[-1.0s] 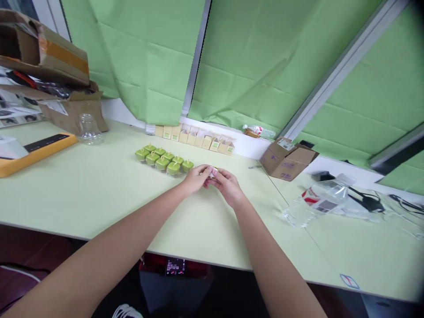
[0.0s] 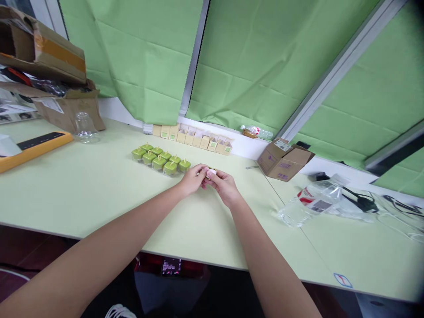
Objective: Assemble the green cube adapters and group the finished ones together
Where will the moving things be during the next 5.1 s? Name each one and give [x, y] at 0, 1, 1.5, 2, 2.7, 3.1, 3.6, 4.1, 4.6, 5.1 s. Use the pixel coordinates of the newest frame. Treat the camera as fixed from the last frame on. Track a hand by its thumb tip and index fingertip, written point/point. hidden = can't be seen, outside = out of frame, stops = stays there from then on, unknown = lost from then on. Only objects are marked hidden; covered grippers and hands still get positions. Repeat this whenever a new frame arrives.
green adapter cap: [213, 170] [203, 174] [208, 168] [212, 169] [223, 169] [218, 171] [211, 174] [208, 176] [205, 180] [207, 181]
white adapter cube: [211, 173] [209, 174] [207, 173] [207, 170] [220, 170] [214, 174] [208, 177] hidden hidden hidden
left hand: [210, 168]/[211, 172] [207, 179]/[214, 168] [206, 177]/[213, 165] [214, 178]/[213, 161] [208, 182]/[214, 171] [206, 185]/[211, 181] [210, 188]/[209, 180] [210, 190]/[207, 179] [210, 190]/[210, 178] [210, 180]/[211, 176]
right hand: [210, 173]/[207, 172] [210, 176]/[206, 169] [214, 172]/[212, 168] [212, 171]/[211, 171] [232, 167]/[229, 170] [225, 167]/[222, 170] [219, 169]/[216, 170] [215, 172]/[211, 173] [211, 176]/[206, 176] [210, 176]/[208, 178]

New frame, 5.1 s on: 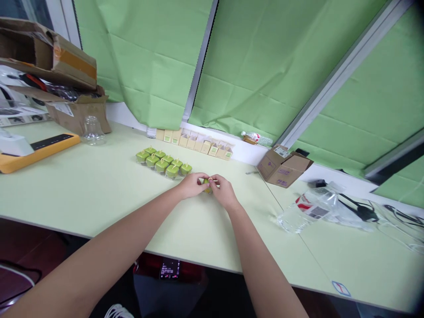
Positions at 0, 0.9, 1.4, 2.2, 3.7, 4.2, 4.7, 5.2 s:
green adapter cap: [207, 185] [239, 185] [255, 185] stops
clear plastic cube case: [207, 190] [238, 189] [254, 188] stops
green adapter cap: [185, 168] [194, 172] [198, 174] [208, 180] [212, 178] [211, 181] [209, 183] [207, 176]
clear plastic cube case: [184, 173] hidden hidden [204, 183] hidden hidden hidden hidden
left hand: [210, 184]/[211, 180] [193, 174]/[192, 167] [199, 179]/[202, 172] [210, 189]/[209, 179] [209, 186]/[221, 172] [209, 186]/[224, 179] [210, 191]/[220, 179] [207, 185]/[213, 173]
right hand: [211, 180]/[208, 182] [238, 181]/[239, 179] [229, 181]/[230, 177] [211, 176]/[212, 178] [214, 177]/[212, 178] [209, 183]/[209, 181] [212, 186]/[210, 186] [218, 186]/[209, 176]

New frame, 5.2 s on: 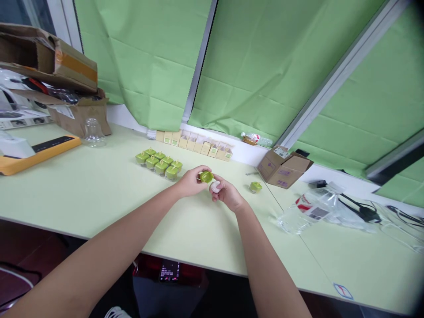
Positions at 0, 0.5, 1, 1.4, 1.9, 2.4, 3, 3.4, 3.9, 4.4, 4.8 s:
green adapter cap: [206, 177] [204, 176] [212, 175] [216, 176] [215, 177] [213, 178] [208, 173] [206, 192] [198, 185] [198, 186] [201, 184]
white adapter cube: [215, 186] [216, 187] [214, 188] [215, 188] [218, 187] [218, 189] [225, 184] [224, 186] [220, 186] [217, 187] [213, 183]
left hand: [206, 186]/[212, 174] [205, 178]/[209, 171] [208, 184]/[214, 167] [210, 186]/[219, 168] [211, 185]/[219, 170] [211, 186]/[218, 174] [210, 179]/[210, 168] [204, 199]/[202, 196] [201, 190]/[201, 183] [200, 193]/[207, 179] [208, 182]/[214, 173]
right hand: [218, 188]/[208, 178] [211, 179]/[212, 184] [210, 178]/[212, 182] [211, 180]/[217, 183] [214, 177]/[216, 179] [213, 179]/[218, 184] [223, 176]/[225, 177] [218, 185]/[219, 185] [216, 186]/[216, 187] [209, 185]/[210, 187] [213, 177]/[216, 176]

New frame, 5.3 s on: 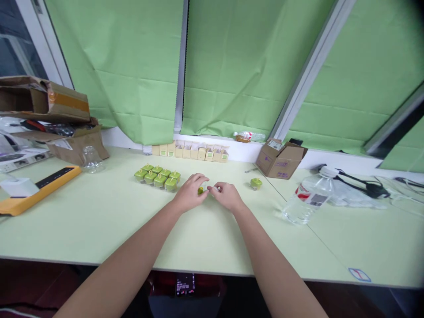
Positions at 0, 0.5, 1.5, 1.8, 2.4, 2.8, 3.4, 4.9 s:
left hand: [207, 190]/[211, 181] [201, 182]/[198, 176] [198, 185]/[195, 178] [200, 194]/[195, 177] [199, 198]/[198, 177] [196, 201]/[203, 182] [198, 200]/[204, 194] [200, 184]/[200, 180]
right hand: [210, 187]/[214, 195] [211, 186]/[216, 193] [213, 188]/[212, 186] [210, 190]/[209, 187] [208, 191]/[204, 191] [219, 178]/[217, 176] [203, 196]/[200, 197] [205, 184]/[201, 183]

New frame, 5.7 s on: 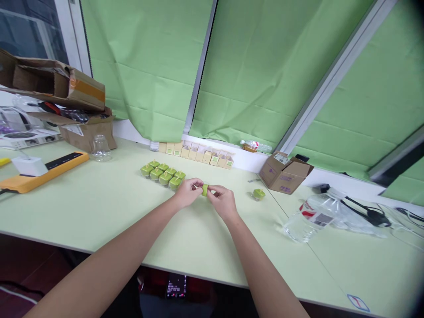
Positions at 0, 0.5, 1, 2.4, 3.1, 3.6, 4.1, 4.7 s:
green adapter cap: [205, 190] [208, 186] [207, 187] [203, 181] [203, 183] stops
white adapter cube: hidden hidden hidden [215, 192] [213, 188] [209, 186] stops
left hand: [201, 190]/[204, 188] [207, 185]/[207, 187] [209, 185]/[205, 188] [202, 178]/[202, 180] [202, 178]/[202, 180] [202, 177]/[203, 178] [202, 179]/[204, 180] [204, 183]/[205, 182]
right hand: [208, 190]/[204, 189] [210, 187]/[208, 184] [208, 188]/[209, 182] [215, 195]/[212, 188] [214, 188]/[213, 183] [210, 188]/[212, 184] [206, 188]/[209, 182] [208, 187]/[208, 185]

